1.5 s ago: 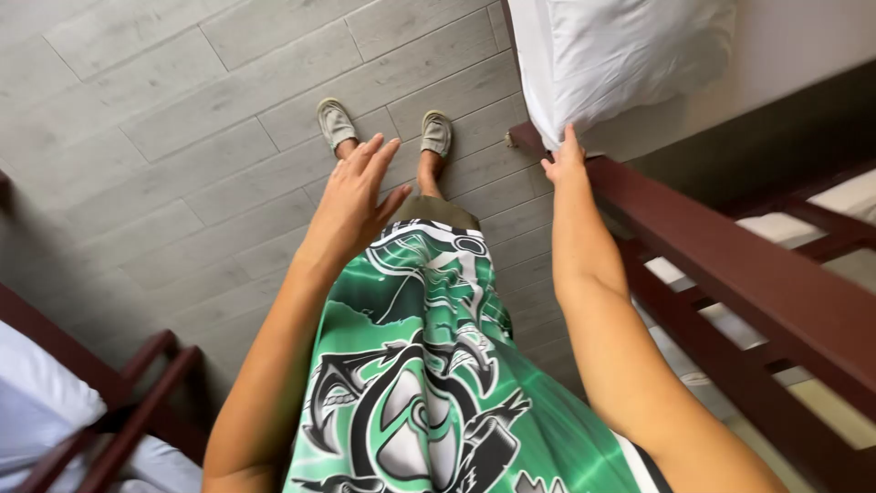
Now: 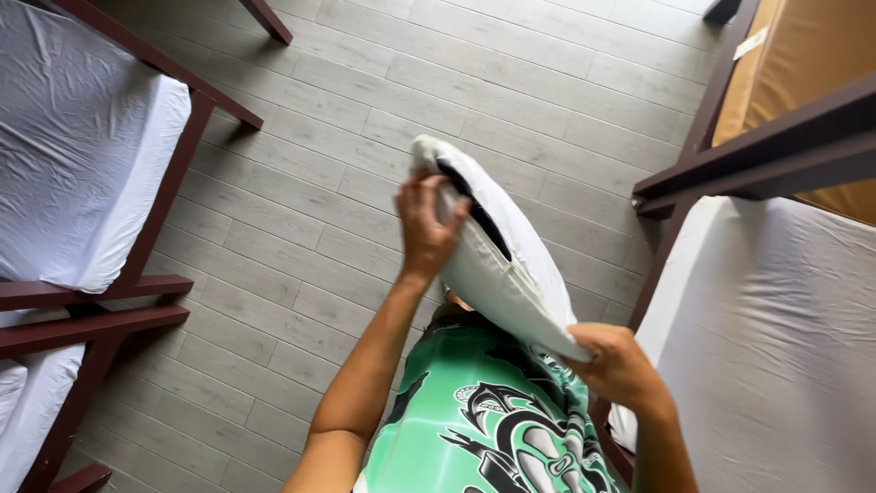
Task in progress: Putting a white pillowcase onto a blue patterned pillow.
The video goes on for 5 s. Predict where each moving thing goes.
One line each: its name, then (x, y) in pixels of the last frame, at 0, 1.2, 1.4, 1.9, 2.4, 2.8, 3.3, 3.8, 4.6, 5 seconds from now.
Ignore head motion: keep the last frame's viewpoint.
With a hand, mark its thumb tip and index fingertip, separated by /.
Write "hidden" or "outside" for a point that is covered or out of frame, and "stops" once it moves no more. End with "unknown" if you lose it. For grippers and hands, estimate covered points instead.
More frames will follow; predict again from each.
white pillowcase: (504, 257) (506, 227) (520, 226) (543, 223) (567, 160) (630, 82) outside outside outside outside
blue patterned pillow: (476, 216) (424, 231) (433, 231) (442, 223) (464, 134) (529, 39) outside outside outside outside
left hand: (469, 197)/(449, 178) (509, 255)/(500, 233) (516, 252)/(510, 235) (510, 237)/(527, 219) (559, 181)/(571, 169) (637, 82)/(654, 86) outside outside outside outside
right hand: (557, 358)/(556, 355) (593, 272)/(619, 280) (607, 270)/(630, 276) (632, 276)/(645, 276) (661, 243)/(671, 235) (713, 178)/(737, 167) outside outside outside outside

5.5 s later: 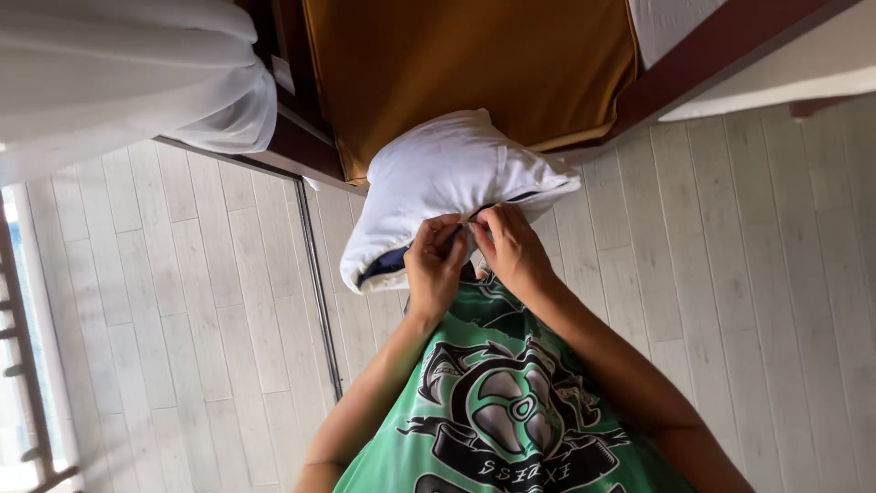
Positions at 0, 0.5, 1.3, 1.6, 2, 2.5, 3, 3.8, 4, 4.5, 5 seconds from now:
white pillowcase: (441, 185) (444, 176) (439, 175) (440, 177) (443, 171) (442, 175) (450, 167) (439, 173) (436, 169) (445, 183) (462, 159)
blue patterned pillow: (389, 263) (390, 270) (403, 265) (403, 269) (404, 269) (397, 272) (502, 228) (492, 247) (502, 246) (483, 255) (514, 213)
left hand: (462, 235)/(458, 217) (472, 242)/(466, 222) (503, 246)/(508, 206) (505, 235)/(511, 217) (503, 236)/(511, 218) (493, 239)/(497, 219) (497, 223)/(498, 194) (534, 189)/(533, 192) (516, 221)/(519, 192) (358, 290)/(346, 275) (417, 217)/(431, 213)
right hand: (471, 226)/(481, 223) (484, 227)/(489, 228) (506, 226)/(514, 230) (509, 229)/(520, 243) (540, 222)/(545, 239) (578, 215)/(577, 223) (554, 219)/(561, 214) (543, 202)/(537, 213) (563, 196)/(552, 207) (572, 202)/(559, 203) (622, 158)/(623, 165)

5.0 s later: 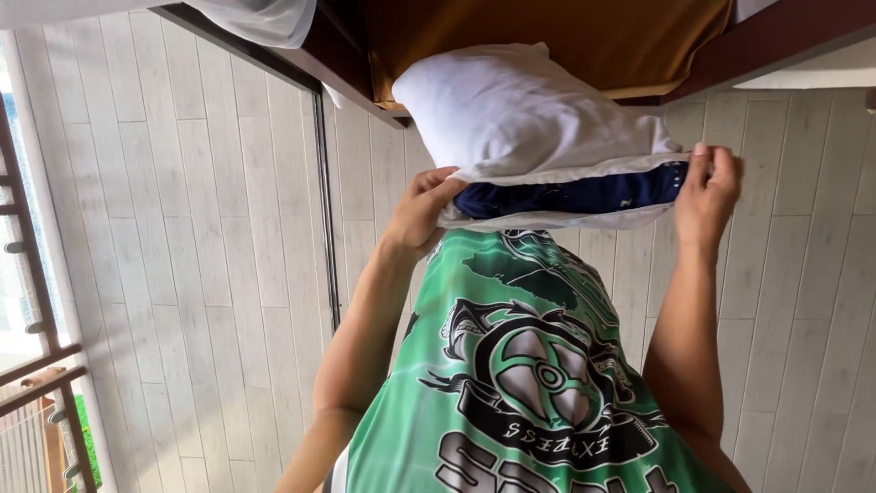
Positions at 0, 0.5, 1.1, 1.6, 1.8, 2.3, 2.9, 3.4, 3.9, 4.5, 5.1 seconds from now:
white pillowcase: (520, 126) (507, 120) (501, 129) (500, 130) (493, 132) (482, 114) (476, 124) (483, 127) (516, 110) (501, 99) (509, 124)
blue patterned pillow: (568, 194) (612, 223) (558, 237) (516, 236) (477, 230) (432, 203) (458, 238) (494, 235) (590, 198) (624, 148) (553, 235)
left hand: (465, 187)/(479, 184) (524, 158)/(512, 196) (472, 167)/(469, 155) (479, 190)/(472, 178) (561, 262)/(579, 232) (533, 174)/(517, 176) (567, 234)/(548, 231) (438, 209)/(429, 211) (475, 153)/(482, 160) (488, 156)/(492, 170) (519, 192)/(509, 179)
right hand: (700, 146)/(697, 154) (517, 221)/(528, 206) (472, 242)/(469, 236) (609, 222)/(610, 218) (618, 202)/(605, 201) (571, 197)/(563, 176) (532, 170)/(531, 152) (565, 174)/(569, 162) (462, 238)/(451, 222) (551, 160)/(536, 147) (483, 268)/(477, 266)

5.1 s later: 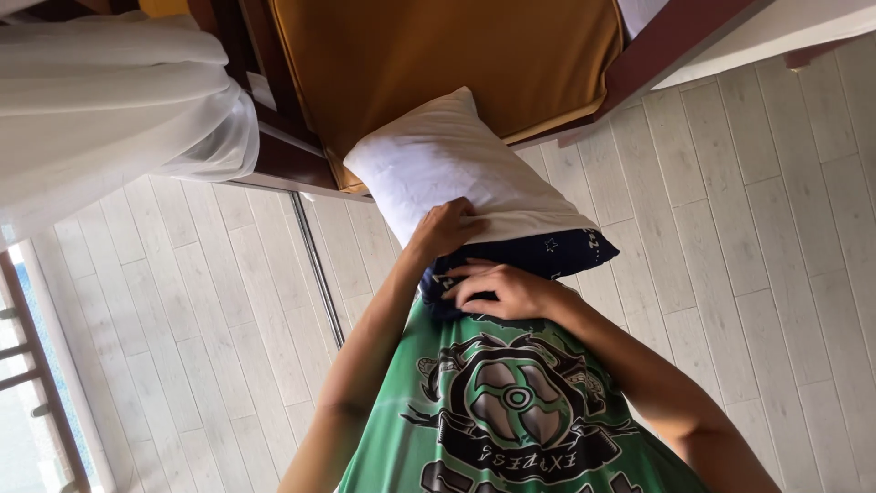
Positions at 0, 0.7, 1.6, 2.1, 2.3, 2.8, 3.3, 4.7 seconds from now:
white pillowcase: (458, 171) (437, 167) (408, 235) (405, 248) (404, 275) (386, 360) (391, 326) (355, 327)
blue patterned pillow: (520, 260) (512, 217) (497, 287) (504, 278) (500, 324) (478, 322) (453, 321) (510, 249)
left hand: (484, 228)/(472, 218) (469, 218)/(454, 221) (456, 248)/(465, 252) (426, 275)/(435, 278) (396, 290)/(401, 292) (386, 334)/(389, 324) (379, 250)/(388, 246) (478, 342)/(473, 351)
right hand: (464, 307)/(458, 305) (557, 137)/(557, 142) (467, 325)/(476, 245) (475, 244)/(477, 209) (466, 368)/(443, 342) (467, 334)/(455, 313) (463, 417)/(430, 431) (504, 170)/(514, 174)

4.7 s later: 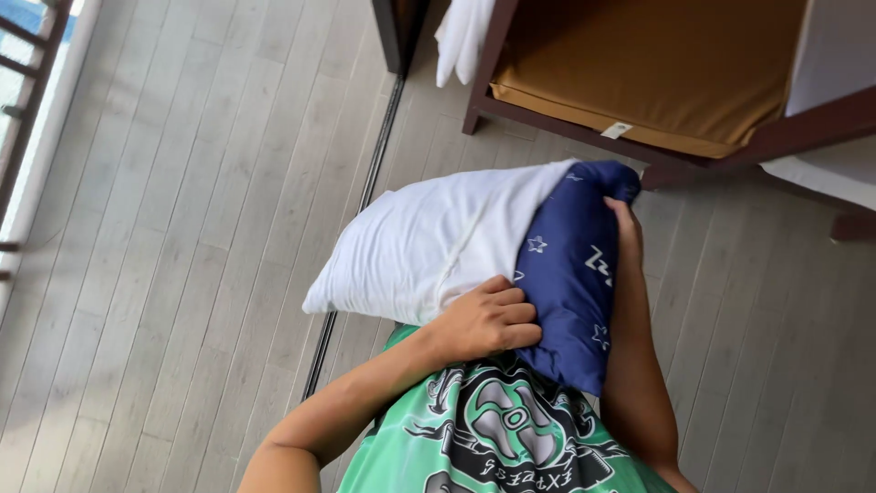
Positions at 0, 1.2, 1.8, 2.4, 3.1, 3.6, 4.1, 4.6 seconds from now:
white pillowcase: (431, 244) (495, 217) (468, 207) (468, 210) (472, 153) (501, 120) (419, 247) (459, 225)
blue patterned pillow: (568, 267) (557, 313) (551, 305) (552, 293) (560, 249) (564, 219) (594, 281) (574, 296)
left hand: (543, 332)/(522, 335) (512, 263)/(525, 224) (485, 240)/(499, 246) (473, 247)/(483, 251) (444, 211)/(454, 220) (494, 267)/(497, 265) (479, 210)/(512, 224) (496, 266)/(478, 249)
right hand: (621, 199)/(618, 208) (566, 282)/(565, 283) (534, 307)/(541, 287) (557, 271)/(582, 252) (617, 205)/(656, 174) (637, 198)/(648, 168) (591, 336)/(642, 274) (584, 288)/(605, 281)

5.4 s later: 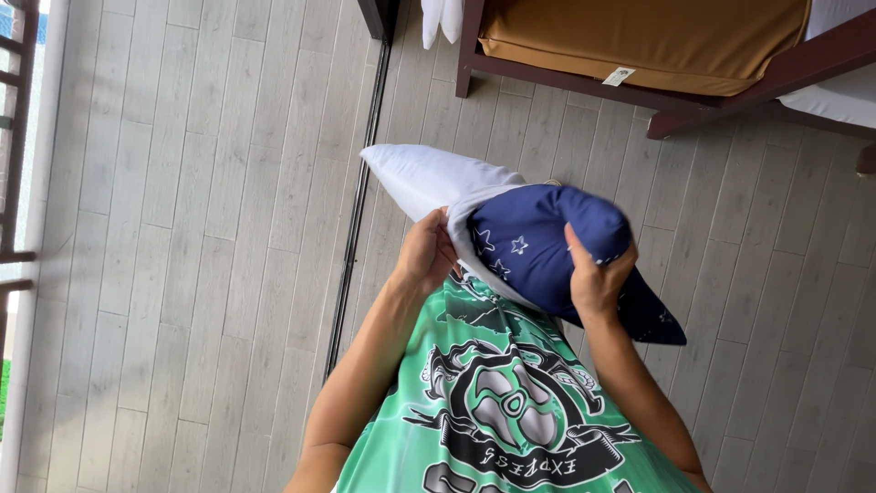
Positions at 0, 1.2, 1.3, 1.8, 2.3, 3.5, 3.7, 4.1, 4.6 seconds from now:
white pillowcase: (438, 185) (592, 114) (623, 119) (572, 182) (573, 189) (564, 193) (562, 202) (535, 201) (556, 167)
blue patterned pillow: (554, 253) (642, 228) (645, 233) (654, 288) (684, 309) (650, 324) (696, 343) (669, 325) (653, 311)
left hand: (448, 224)/(455, 215) (530, 253)/(515, 234) (537, 242)/(515, 213) (573, 201)/(578, 219) (623, 229)/(613, 221) (603, 246)/(594, 219) (584, 223)/(582, 235) (587, 227)/(576, 229) (615, 248)/(599, 263)
right hand: (567, 228)/(590, 226) (751, 227)/(721, 199) (761, 242)/(728, 210) (765, 307)/(786, 312) (596, 335)/(622, 321) (594, 325)/(647, 324) (658, 373)/(624, 354) (583, 356)/(596, 354) (735, 285)/(767, 252)

